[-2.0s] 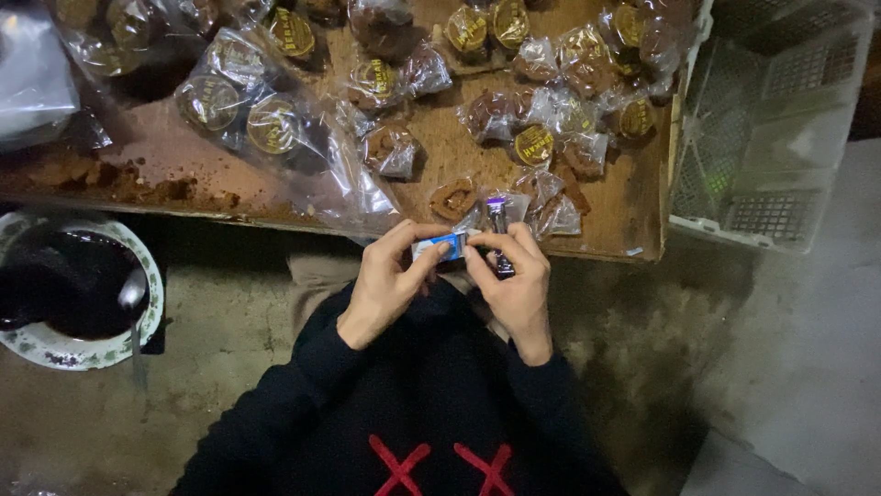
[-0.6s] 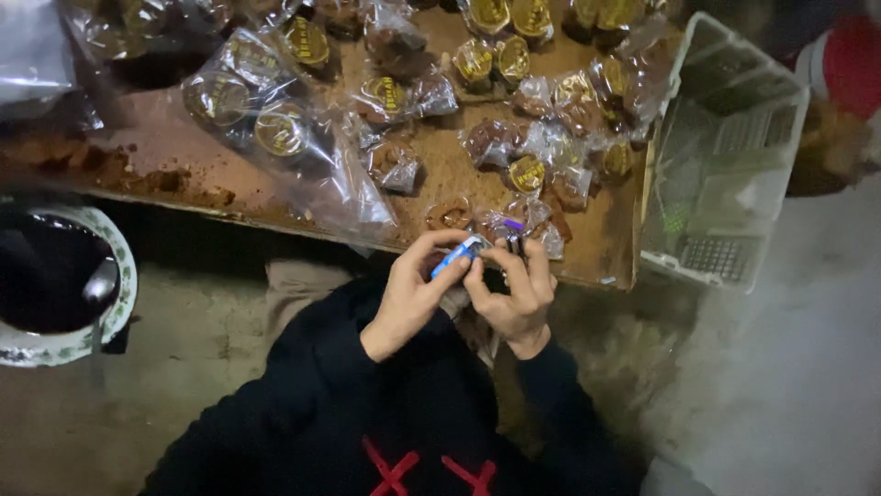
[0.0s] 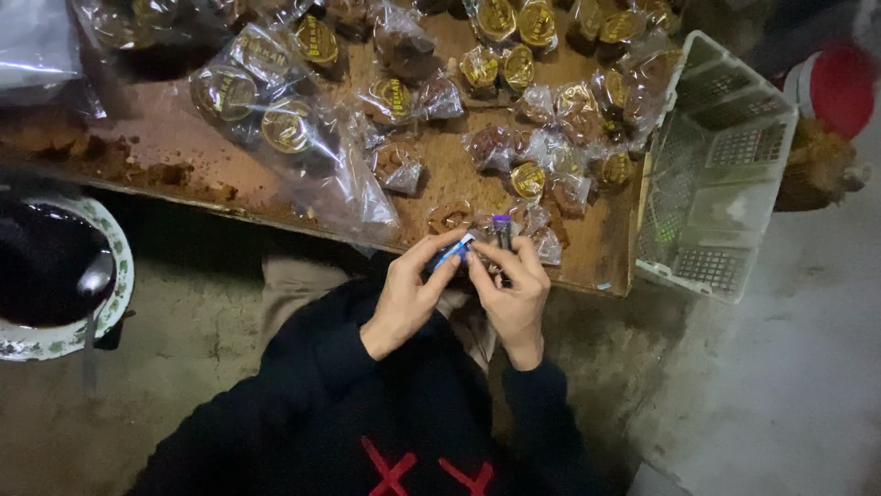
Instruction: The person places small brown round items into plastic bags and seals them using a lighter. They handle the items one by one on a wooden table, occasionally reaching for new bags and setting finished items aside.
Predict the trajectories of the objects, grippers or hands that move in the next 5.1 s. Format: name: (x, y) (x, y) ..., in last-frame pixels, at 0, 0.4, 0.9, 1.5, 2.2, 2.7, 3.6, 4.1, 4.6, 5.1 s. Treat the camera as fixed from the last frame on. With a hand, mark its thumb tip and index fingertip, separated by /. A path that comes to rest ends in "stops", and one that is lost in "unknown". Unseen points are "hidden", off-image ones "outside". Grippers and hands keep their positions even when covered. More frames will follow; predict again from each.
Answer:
small blue staple box: (452, 252) (455, 251) (456, 251) (457, 252) (521, 249) (552, 252) (606, 258) stops
metal stapler with purple tips: (502, 241) (501, 249) (509, 248) (525, 263) (564, 303) (584, 344) (470, 314) (464, 316) (478, 300) (479, 302)
small strip of staples: hidden hidden hidden (499, 257) (566, 286) (526, 284) (454, 281) (454, 285) (450, 290) (451, 295)
left hand: (458, 260)/(466, 232) (459, 261)/(471, 235) (460, 259)/(472, 232) (454, 255)/(459, 233) (550, 255)/(547, 238) (621, 268)/(620, 256) (463, 291)/(462, 276) (453, 294)/(454, 287) (449, 296)/(458, 285) (453, 304)/(456, 290)
right hand: (475, 253)/(477, 244) (470, 258)/(476, 257) (474, 256)/(483, 244) (495, 257)/(500, 247) (569, 286)/(568, 281) (609, 334)/(604, 328) (466, 285)/(454, 284) (455, 291)/(445, 289) (454, 294)/(453, 283) (457, 296)/(453, 286)

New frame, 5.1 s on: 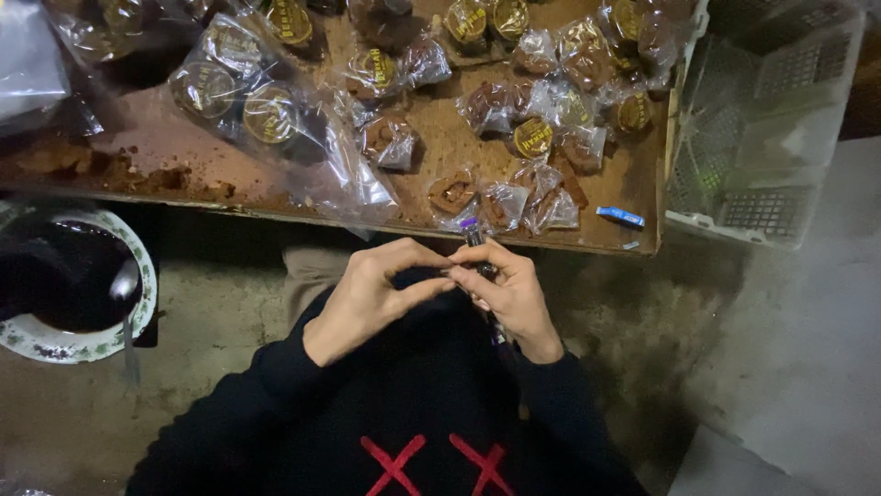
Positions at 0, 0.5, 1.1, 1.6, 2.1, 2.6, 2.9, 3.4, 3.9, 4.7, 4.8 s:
metal stapler with purple tips: (483, 276) (481, 300) (473, 360) (469, 354) (476, 301) (466, 310) (454, 326) (460, 327) (460, 330) (473, 305) (475, 308)
small strip of staples: (449, 271) (468, 281) (460, 304) (455, 305) (452, 271) (460, 284) hidden hidden hidden hidden hidden
left hand: (447, 282)/(448, 267) (452, 281)/(467, 279) (452, 303)/(465, 302) (448, 300)/(459, 296) (443, 270)/(451, 262) (452, 284)/(460, 275) (447, 297)/(444, 297) (437, 303)/(429, 305) (436, 303)/(432, 304) (447, 303)/(448, 278) (439, 294)/(442, 267)
right hand: (459, 272)/(455, 261) (476, 283)/(452, 218) (450, 326)/(437, 280) (451, 328)/(430, 289) (472, 262)/(472, 317) (463, 297)/(462, 320) (460, 325)/(420, 300) (467, 322)/(416, 287) (470, 325)/(414, 291) (492, 310)/(432, 269) (493, 309)/(431, 267)

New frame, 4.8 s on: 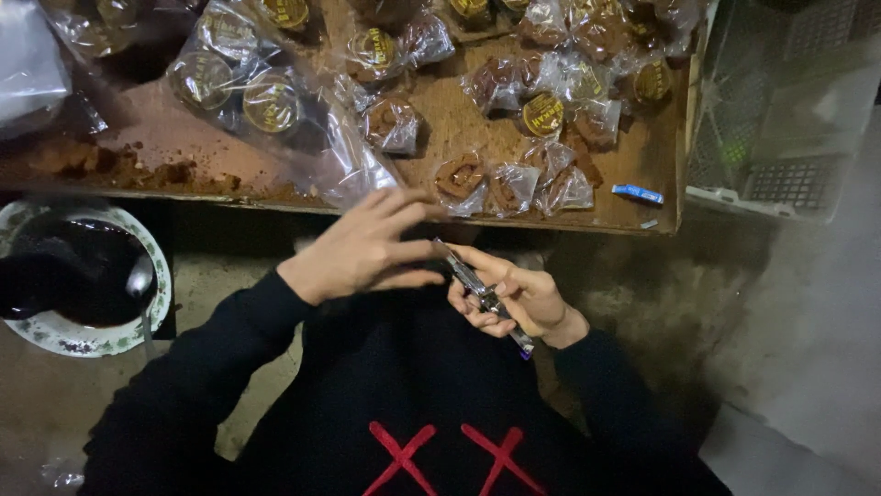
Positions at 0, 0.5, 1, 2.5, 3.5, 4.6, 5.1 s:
metal stapler with purple tips: (483, 296) (476, 286) (473, 276) (512, 263) (546, 47) stops
wrapped round brown cake: (392, 125) (392, 125) (392, 125) (392, 125) (382, 119) (417, 115) (507, 146)
wrapped brown ring-shaped piece: (460, 179) (460, 179) (460, 179) (460, 179) (459, 177) (538, 124) (551, 115)
wrapped broken brown piece: (512, 189) (512, 189) (512, 189) (512, 189) hidden (541, 179) (568, 157)
left hand: (446, 284)/(448, 255) (449, 254)/(459, 228) (469, 252)/(457, 248) (389, 238)/(378, 226) (398, 124)/(394, 113) (415, 135)/(408, 84) (482, 44)/(486, 1)
right hand: (502, 297)/(438, 256) (474, 274)/(446, 261) (470, 267)/(445, 254) (531, 205)/(506, 258) (454, 198)/(448, 155) (551, 138)/(548, 99) (497, 148)/(513, 121)

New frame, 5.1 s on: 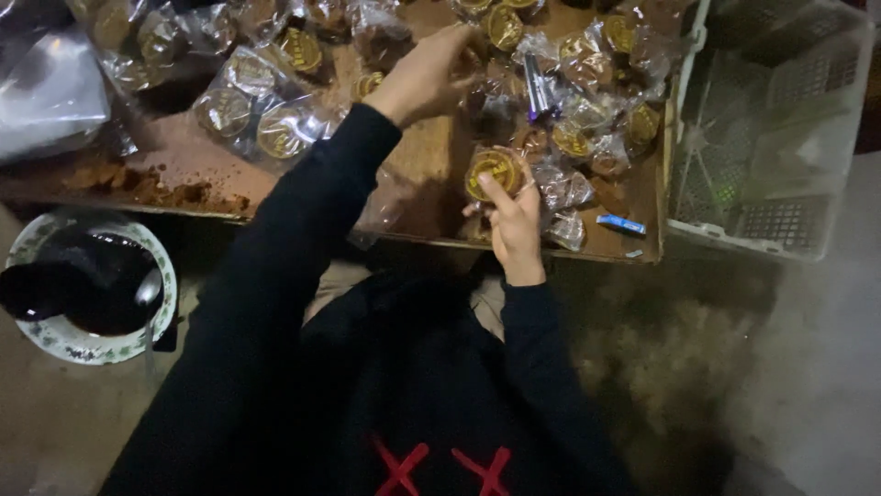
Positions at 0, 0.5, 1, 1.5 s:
wrapped round brown cake: (493, 174) (483, 175) (483, 175) (464, 166)
left hand: (471, 86)/(474, 50) (487, 37)/(522, 19) (463, 140)/(480, 112) (350, 212)/(349, 161)
right hand: (483, 175)/(499, 152) (468, 186)/(486, 162) (462, 187)/(480, 155) (447, 177)/(457, 144)

